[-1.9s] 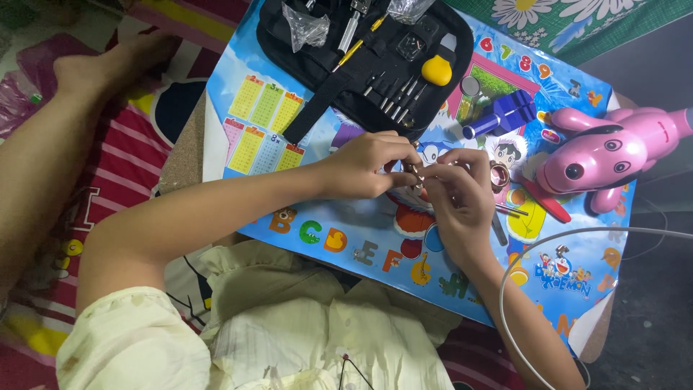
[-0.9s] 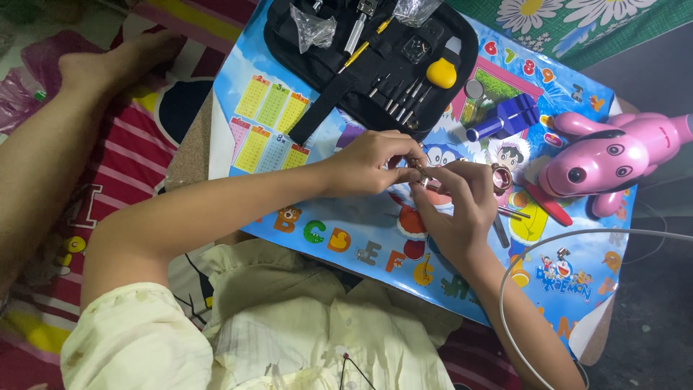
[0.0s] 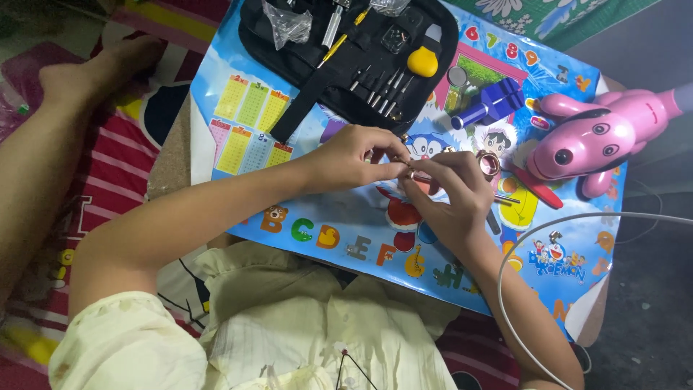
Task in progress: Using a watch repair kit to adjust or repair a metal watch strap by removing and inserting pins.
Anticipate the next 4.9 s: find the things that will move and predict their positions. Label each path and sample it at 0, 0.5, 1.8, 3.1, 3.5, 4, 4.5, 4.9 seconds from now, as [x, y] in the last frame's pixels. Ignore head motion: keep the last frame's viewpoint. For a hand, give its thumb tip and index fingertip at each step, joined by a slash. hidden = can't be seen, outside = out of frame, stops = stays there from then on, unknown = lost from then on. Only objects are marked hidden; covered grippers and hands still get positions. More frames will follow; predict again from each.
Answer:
gold metal watch strap piece: [406, 171] [394, 163] [386, 173] [393, 174] [391, 176] [386, 177] [380, 180] [384, 173]
small metal watch hammer: [460, 188] [450, 178] [450, 172] [458, 174] [463, 176] [461, 189] stops
left hand: [405, 168]/[411, 165] [396, 170]/[398, 162] [394, 175]/[385, 173] [403, 187]/[377, 176] [395, 192]/[403, 160] [382, 189]/[394, 167] [380, 188]/[379, 180] [383, 191]/[383, 170]
right hand: [405, 172]/[413, 160] [433, 178]/[437, 171] [442, 167]/[430, 161] [442, 176]/[435, 169] [447, 174]/[440, 168] [434, 179]/[433, 174] [430, 179]/[430, 175] [427, 180]/[429, 178]

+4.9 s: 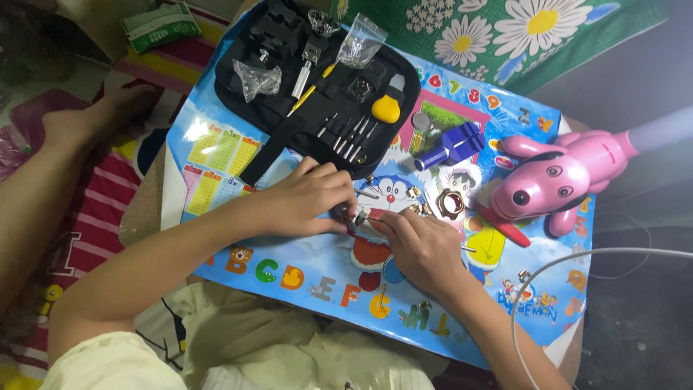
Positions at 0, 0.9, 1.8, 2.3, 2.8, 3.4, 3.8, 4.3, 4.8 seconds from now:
gold metal watch strap piece: [346, 214] [347, 216] [346, 200] [344, 212] [343, 225] stops
small metal watch hammer: [413, 233] [416, 236] [446, 212] [510, 194] [494, 229] [473, 237] [463, 237] [482, 236] [527, 236]
blue link pin remover tool: [453, 147] [453, 147] [453, 147] [453, 147] [453, 147] [453, 147] [460, 152] [473, 156] [485, 211]
left hand: [344, 231]/[344, 212] [346, 216]/[350, 205] [350, 205]/[334, 200] [360, 220]/[351, 221] [349, 228]/[340, 224] [438, 119]/[439, 109] [443, 167]/[425, 150] [447, 163]/[437, 136] [460, 207]/[442, 185]
right hand: [382, 222]/[385, 221] [382, 224]/[381, 224] [438, 195]/[438, 189] [496, 229]/[518, 207] [458, 196]/[459, 189] [445, 219]/[443, 214] [431, 217]/[432, 214] [462, 216]/[480, 199] [496, 209]/[489, 200]

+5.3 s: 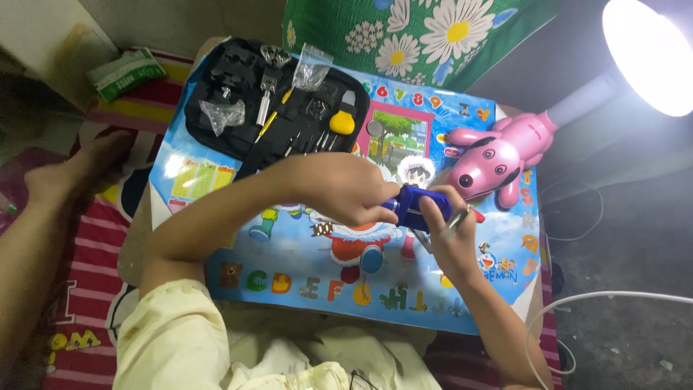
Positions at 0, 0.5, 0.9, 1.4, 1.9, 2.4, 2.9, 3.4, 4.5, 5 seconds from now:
small metal watch hammer: [458, 219] [481, 197] [421, 231] [417, 217] [412, 209] [412, 210] [411, 210] [419, 209] [405, 230] [407, 236]
blue link pin remover tool: [417, 208] [432, 206] [413, 203] [416, 191] [398, 155] [404, 151] stops
left hand: [396, 218]/[371, 207] [415, 225]/[406, 189] [406, 215]/[378, 181] [413, 204]/[378, 198] [389, 144]/[379, 143] [410, 179]/[402, 148] [332, 193]/[327, 177] [314, 175]/[327, 163] [331, 188]/[324, 186] [322, 185]/[323, 200]
right hand: [417, 199]/[417, 195] [436, 188]/[424, 184] [411, 203]/[420, 194] [401, 200]/[426, 181] [396, 187]/[412, 193] [404, 187]/[426, 176] [391, 213]/[402, 184] [404, 209]/[406, 184] [375, 234]/[383, 196] [376, 256]/[386, 191]

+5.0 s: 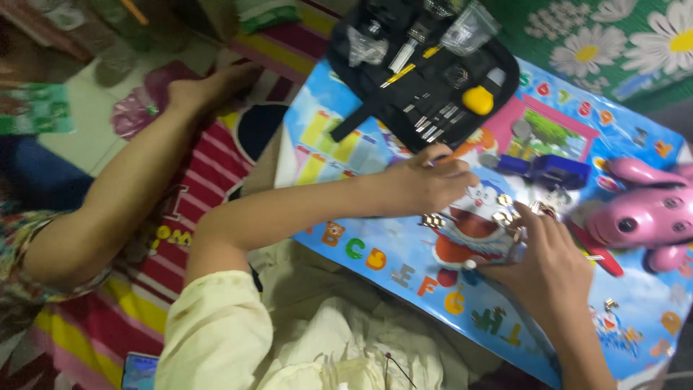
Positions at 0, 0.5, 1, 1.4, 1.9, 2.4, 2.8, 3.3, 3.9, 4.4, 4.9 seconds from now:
small metal watch hammer: [520, 261] [502, 251] [503, 250] [513, 250] [517, 253] [514, 276] [502, 259] [510, 256] stops
left hand: [457, 179]/[449, 194] [460, 183]/[455, 189] [448, 171]/[455, 173] [430, 171]/[429, 177] [434, 203]/[435, 206] [446, 205]/[449, 207] [446, 207]/[450, 207] [451, 220]/[448, 206] [433, 227]/[435, 204] [427, 227]/[432, 210] [426, 223]/[426, 214]
right hand: [476, 269]/[517, 206] [492, 246]/[531, 197] [499, 240]/[539, 188] [497, 259]/[534, 192] [487, 261]/[498, 207] [496, 263]/[472, 218] [472, 262]/[499, 204] [452, 227]/[456, 218] [470, 218]/[467, 216] [470, 225]/[471, 225] [455, 233]/[454, 233]

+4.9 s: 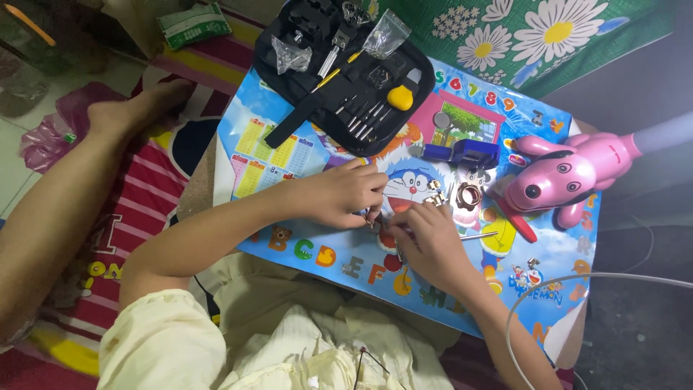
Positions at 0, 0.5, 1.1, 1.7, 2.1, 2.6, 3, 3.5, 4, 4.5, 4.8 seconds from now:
gold metal watch strap piece: [376, 221] [392, 200] [390, 180] [385, 179] [382, 180] [377, 182] [377, 184] [375, 186] [378, 181] stops
left hand: [366, 221]/[364, 213] [392, 210]/[399, 202] [396, 189]/[401, 186] [394, 188]/[400, 177] [394, 189]/[397, 180] [388, 190]/[389, 185] [384, 192]/[384, 187] [379, 193]/[383, 190] [382, 186]/[387, 182] stops
right hand: [392, 227]/[391, 226] [415, 213]/[413, 211] [413, 197]/[412, 195] [403, 183]/[403, 182] [401, 183]/[400, 182] [396, 183]/[395, 186] [394, 185]/[393, 188] [394, 188]/[393, 191] [398, 178]/[393, 185] [396, 175]/[390, 179] [395, 177]/[389, 180]

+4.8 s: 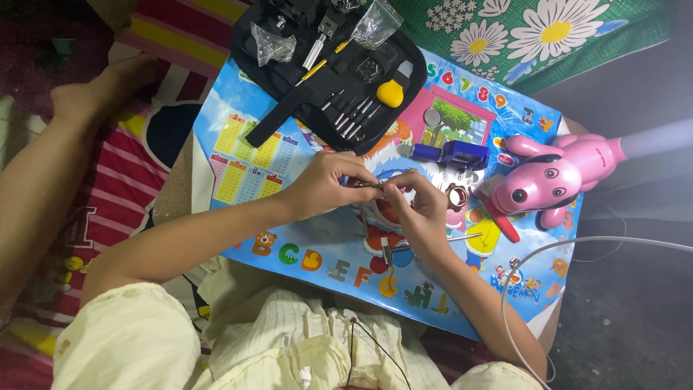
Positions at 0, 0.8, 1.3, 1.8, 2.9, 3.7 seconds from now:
gold metal watch strap piece: [368, 184] [359, 175] [353, 175] [357, 179] [363, 184] [363, 189]
left hand: [377, 190]/[379, 187] [370, 185]/[369, 184] [368, 185]/[364, 189] [369, 188]/[366, 187] [380, 196]/[377, 190] [380, 201]/[374, 197]
right hand: [388, 184]/[382, 186] [395, 180]/[393, 181] [400, 186]/[403, 184] [383, 174]/[391, 178] [389, 183]/[385, 181] [382, 185]/[375, 189]

